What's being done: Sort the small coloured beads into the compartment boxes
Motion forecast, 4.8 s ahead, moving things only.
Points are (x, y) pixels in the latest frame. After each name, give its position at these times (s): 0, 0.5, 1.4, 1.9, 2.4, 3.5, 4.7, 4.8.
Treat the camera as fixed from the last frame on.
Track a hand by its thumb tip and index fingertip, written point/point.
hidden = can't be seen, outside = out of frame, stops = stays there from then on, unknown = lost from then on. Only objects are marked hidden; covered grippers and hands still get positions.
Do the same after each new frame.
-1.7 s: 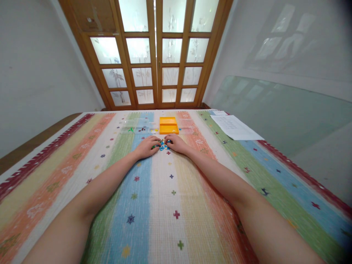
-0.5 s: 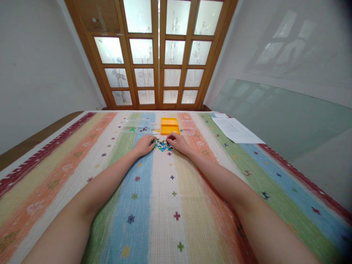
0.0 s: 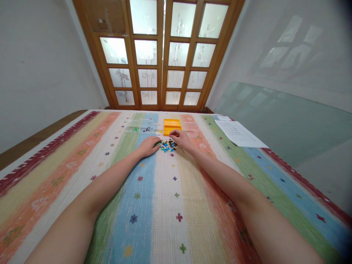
right hand: (171, 136)/(170, 136) (162, 128)/(160, 128) (170, 135)/(168, 135) (170, 141)/(168, 143) (169, 142)/(167, 143) (166, 143)/(166, 144) (171, 131)/(169, 130) (175, 133)/(173, 133)

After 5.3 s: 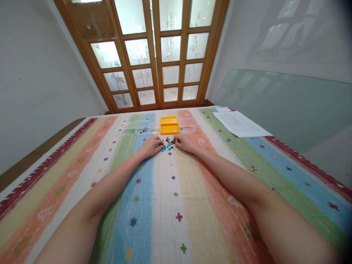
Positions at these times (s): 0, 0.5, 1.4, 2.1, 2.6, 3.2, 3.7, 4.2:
left hand: (163, 146)/(164, 146) (160, 143)/(161, 143) (160, 144)/(162, 144) (155, 136)/(156, 137) (154, 131)/(154, 132) (150, 138)/(152, 139) (159, 147)/(161, 141) (165, 152)/(168, 143)

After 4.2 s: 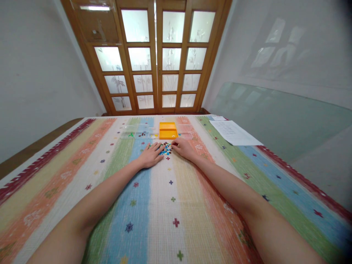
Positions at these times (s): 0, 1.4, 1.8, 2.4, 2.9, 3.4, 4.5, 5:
left hand: (164, 157)/(166, 147) (158, 149)/(159, 144) (149, 144)/(151, 145) (151, 144)/(152, 146) (149, 146)/(152, 146) (150, 146)/(151, 147) (146, 147)/(149, 147) (150, 150)/(149, 150)
right hand: (173, 146)/(172, 147) (159, 133)/(159, 133) (158, 133)/(157, 133) (176, 142)/(173, 142) (173, 147)/(173, 147) stops

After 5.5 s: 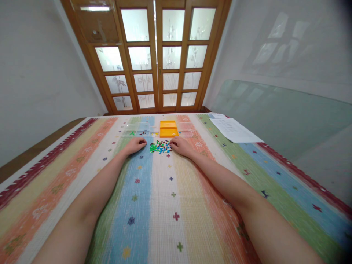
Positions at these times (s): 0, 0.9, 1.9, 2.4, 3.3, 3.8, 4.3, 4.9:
left hand: (146, 144)/(147, 146) (154, 151)/(152, 151) (150, 151)/(151, 150) (152, 148)/(153, 149) (130, 136)/(128, 129) (137, 137)/(138, 131) (148, 142)/(152, 140) (150, 145)/(153, 145)
right hand: (172, 144)/(170, 146) (162, 154)/(164, 149) (166, 150)/(165, 151) (166, 147)/(165, 148) (168, 145)/(166, 147) (175, 139)/(171, 138) (177, 137)/(174, 132) (174, 139)/(171, 136)

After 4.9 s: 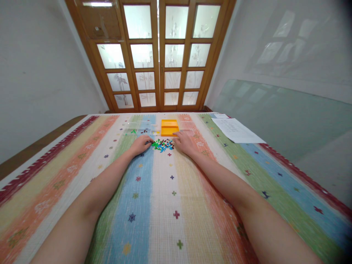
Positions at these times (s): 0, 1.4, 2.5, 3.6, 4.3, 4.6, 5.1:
left hand: (151, 144)/(154, 144) (147, 138)/(149, 138) (140, 134)/(142, 133) (148, 140)/(148, 139) (141, 132)/(141, 127) (142, 133)/(140, 127) (144, 136)/(146, 130)
right hand: (176, 138)/(173, 135) (174, 139)/(171, 138) (173, 140)/(170, 138) (157, 156)/(152, 151) (157, 156)/(151, 154) (157, 156)/(151, 154) (158, 154)/(152, 150)

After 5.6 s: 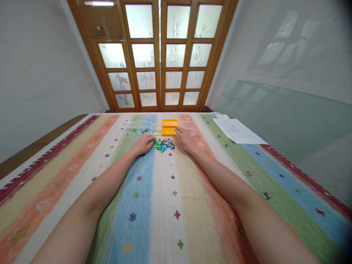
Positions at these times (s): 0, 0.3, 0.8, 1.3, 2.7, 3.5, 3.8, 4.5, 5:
left hand: (154, 142)/(157, 141) (155, 144)/(160, 143) (154, 144)/(157, 142) (157, 146)/(161, 144) (161, 144)/(162, 145) (154, 132)/(155, 132) (155, 130)/(155, 130) (152, 143)/(154, 142) (154, 144)/(156, 144)
right hand: (177, 135)/(173, 131) (174, 138)/(171, 135) (173, 142)/(172, 142) (174, 140)/(174, 142) (182, 134)/(180, 132) (176, 138)/(174, 137) (174, 141)/(172, 142) stops

